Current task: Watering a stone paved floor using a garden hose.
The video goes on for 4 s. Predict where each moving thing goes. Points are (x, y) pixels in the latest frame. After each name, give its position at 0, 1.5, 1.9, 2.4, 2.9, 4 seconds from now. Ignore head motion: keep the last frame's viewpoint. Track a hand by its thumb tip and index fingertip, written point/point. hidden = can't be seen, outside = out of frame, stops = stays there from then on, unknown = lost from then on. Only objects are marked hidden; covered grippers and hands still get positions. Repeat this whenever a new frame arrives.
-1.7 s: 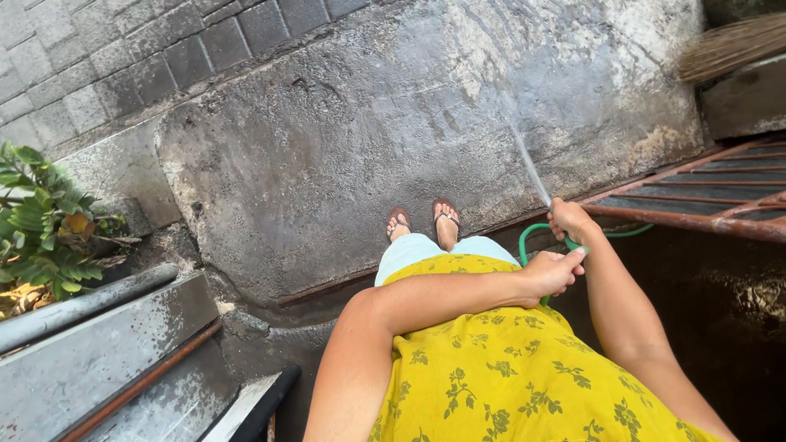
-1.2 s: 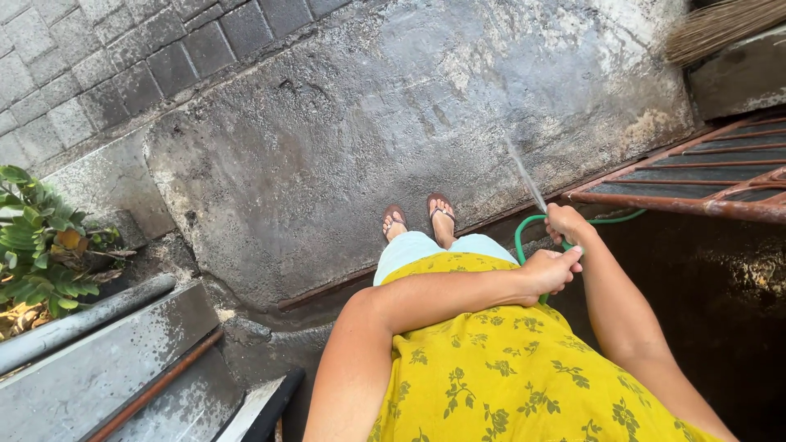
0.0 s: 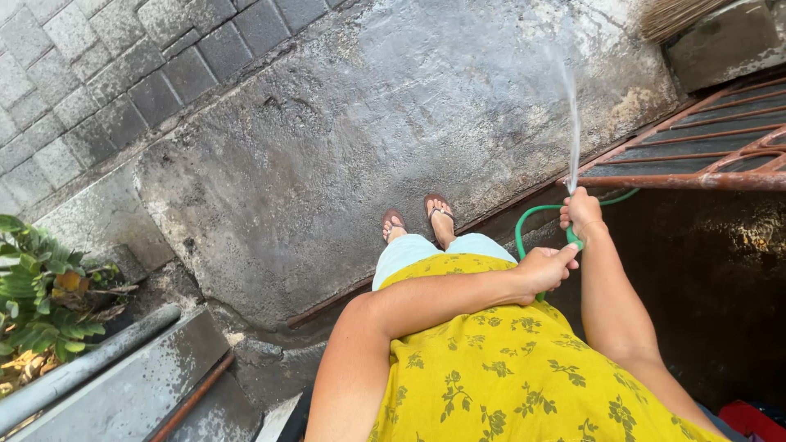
green garden hose: (574, 238) (573, 187) (621, 146) (637, 149) (631, 167) (615, 202)
left hand: (578, 247)/(572, 268) (567, 193)/(557, 221) (616, 146)/(604, 177) (639, 145)/(623, 174) (632, 158)/(617, 186) (620, 190)/(608, 211)
right hand: (576, 188)/(567, 201) (539, 127)/(541, 141) (597, 84)/(595, 100) (613, 94)/(604, 110) (623, 117)/(619, 129) (616, 168)/(612, 175)

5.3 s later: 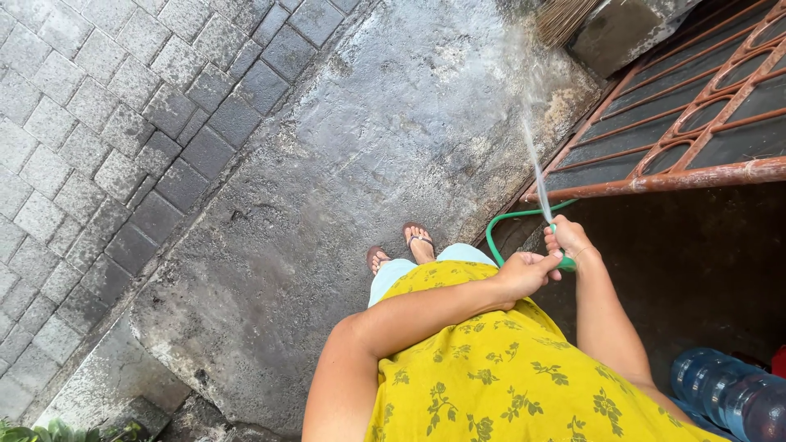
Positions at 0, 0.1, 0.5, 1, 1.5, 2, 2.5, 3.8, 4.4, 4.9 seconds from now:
green garden hose: (565, 262) (564, 261) (560, 255) (536, 251) (469, 208) (413, 91) (394, 71) (298, 86) (262, 74) (271, 30)
left hand: (562, 256)/(559, 279) (561, 256)/(558, 279) (556, 253)/(552, 276) (528, 249)/(526, 269) (451, 207)/(452, 231) (386, 80)/(388, 101) (362, 50)/(363, 70) (260, 68)/(257, 87) (218, 56)/(217, 75) (234, 21)/(230, 36)
right hand: (550, 220)/(550, 231) (554, 216)/(551, 227) (555, 208)/(552, 220) (516, 209)/(514, 223) (458, 159)/(457, 174) (406, 60)/(406, 74) (389, 50)/(392, 67) (311, 57)/(310, 73) (278, 52)/(279, 64) (280, 6)/(281, 22)

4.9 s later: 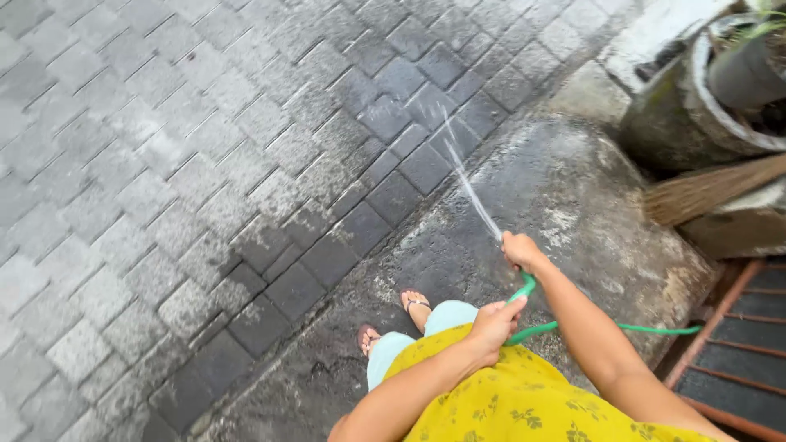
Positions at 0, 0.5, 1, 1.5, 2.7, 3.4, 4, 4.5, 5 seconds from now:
green garden hose: (527, 286) (521, 261) (511, 259) (508, 256) (494, 252) (494, 256) stops
left hand: (522, 299)/(515, 314) (522, 268)/(523, 285) (513, 263)/(518, 278) (510, 259)/(517, 274) (499, 261)/(509, 274) stops
right hand: (503, 236)/(503, 252) (484, 217)/(493, 239) (471, 231)/(481, 248) (468, 230)/(478, 246) (449, 227)/(466, 244) (452, 245)/(467, 256) (447, 223)/(462, 243) (449, 210)/(459, 232) (440, 226)/(452, 242)

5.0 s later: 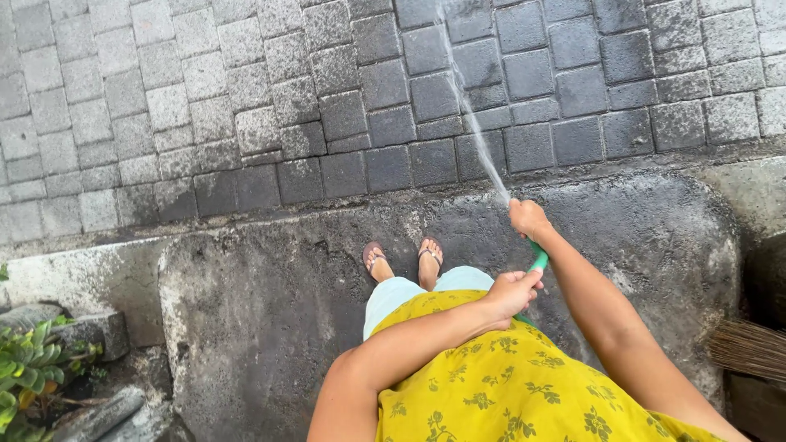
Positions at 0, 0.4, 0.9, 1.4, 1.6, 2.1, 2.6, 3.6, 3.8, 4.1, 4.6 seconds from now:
green garden hose: (540, 260) (521, 266) (458, 305) (448, 325) (452, 327) (461, 327) (456, 325) (455, 326) (452, 329) (449, 322) (443, 321)
left hand: (540, 268)/(540, 287) (518, 276)/(520, 295) (449, 323)/(452, 340) (440, 352)/(442, 369) (449, 353)/(450, 371) (460, 354)/(461, 371) (456, 352)/(459, 369) (453, 353)/(456, 369) (450, 353)/(453, 368) (448, 349)/(452, 364) (446, 345)/(453, 358)
right hand: (514, 199)/(512, 221) (488, 213)/(499, 236) (438, 239)/(446, 264) (417, 258)/(435, 280) (418, 261)/(434, 281) (425, 249)/(439, 266) (418, 251)/(431, 269) (406, 262)/(425, 276) (399, 272)/(423, 286) (396, 266)/(418, 278) (395, 248)/(407, 265)

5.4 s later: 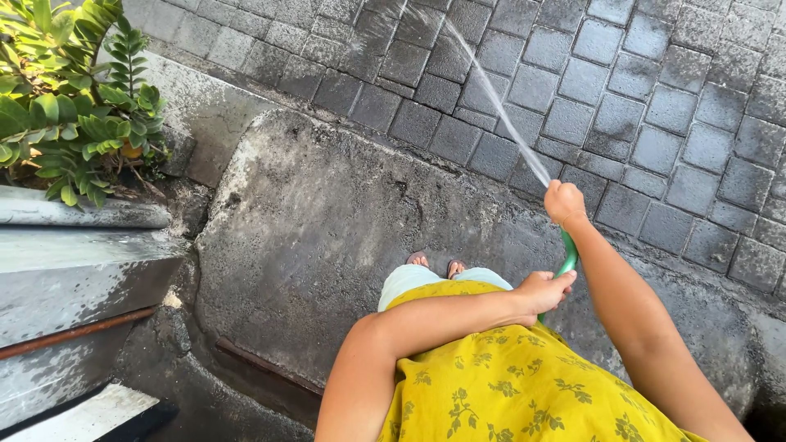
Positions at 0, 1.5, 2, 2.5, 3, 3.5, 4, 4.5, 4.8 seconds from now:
green garden hose: (571, 257) (570, 259) (571, 258) (572, 257) (574, 261) (572, 266) (569, 271) (571, 286) (568, 285)
left hand: (576, 273)/(571, 290) (582, 267)/(576, 286) (581, 267)/(576, 285) (581, 271)/(576, 287) (581, 274)/(576, 291) (578, 279)/(572, 296) (574, 283)/(567, 301) (574, 294)/(567, 311) (571, 293)/(565, 311)
right hand: (556, 179)/(552, 203) (528, 191)/(533, 197) (537, 183)/(542, 201) (562, 181)/(556, 202) (558, 188)/(556, 209) (568, 192)/(559, 214) (576, 199)/(562, 223) (553, 223)/(551, 250) (560, 216)/(553, 242)

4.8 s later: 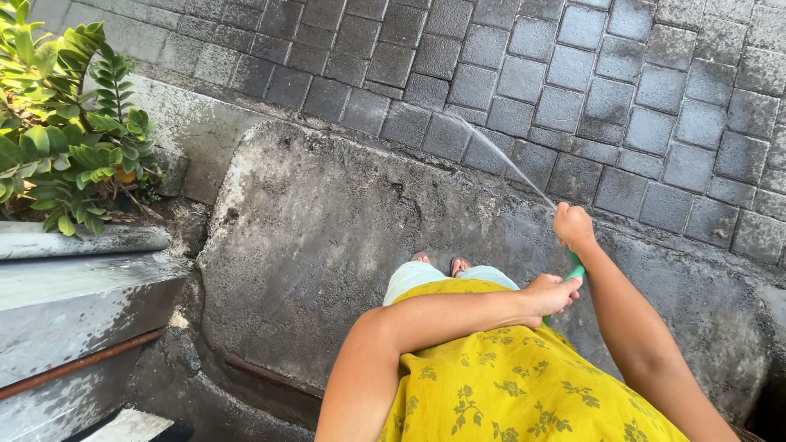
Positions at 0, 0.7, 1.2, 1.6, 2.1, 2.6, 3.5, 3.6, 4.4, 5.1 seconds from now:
green garden hose: (577, 270) (574, 272) (571, 272) (580, 285) (614, 308) (663, 316) (681, 328) (680, 329) (677, 354) (674, 376)
left hand: (582, 278)/(577, 296) (580, 281)/(574, 299) (577, 282)/(571, 301) (583, 294)/(576, 312) (620, 317)/(609, 333) (671, 326)/(659, 341) (687, 338)/(676, 352) (687, 339)/(675, 353) (689, 360)/(677, 371) (694, 377)/(684, 389)
right hand: (563, 203)/(559, 229) (549, 205)/(550, 224) (561, 202)/(555, 223) (584, 219)/(571, 243) (619, 242)/(605, 264) (677, 251)/(655, 271) (709, 268)/(681, 282) (711, 271)/(684, 284) (697, 313)/(671, 323) (667, 328)/(650, 343)

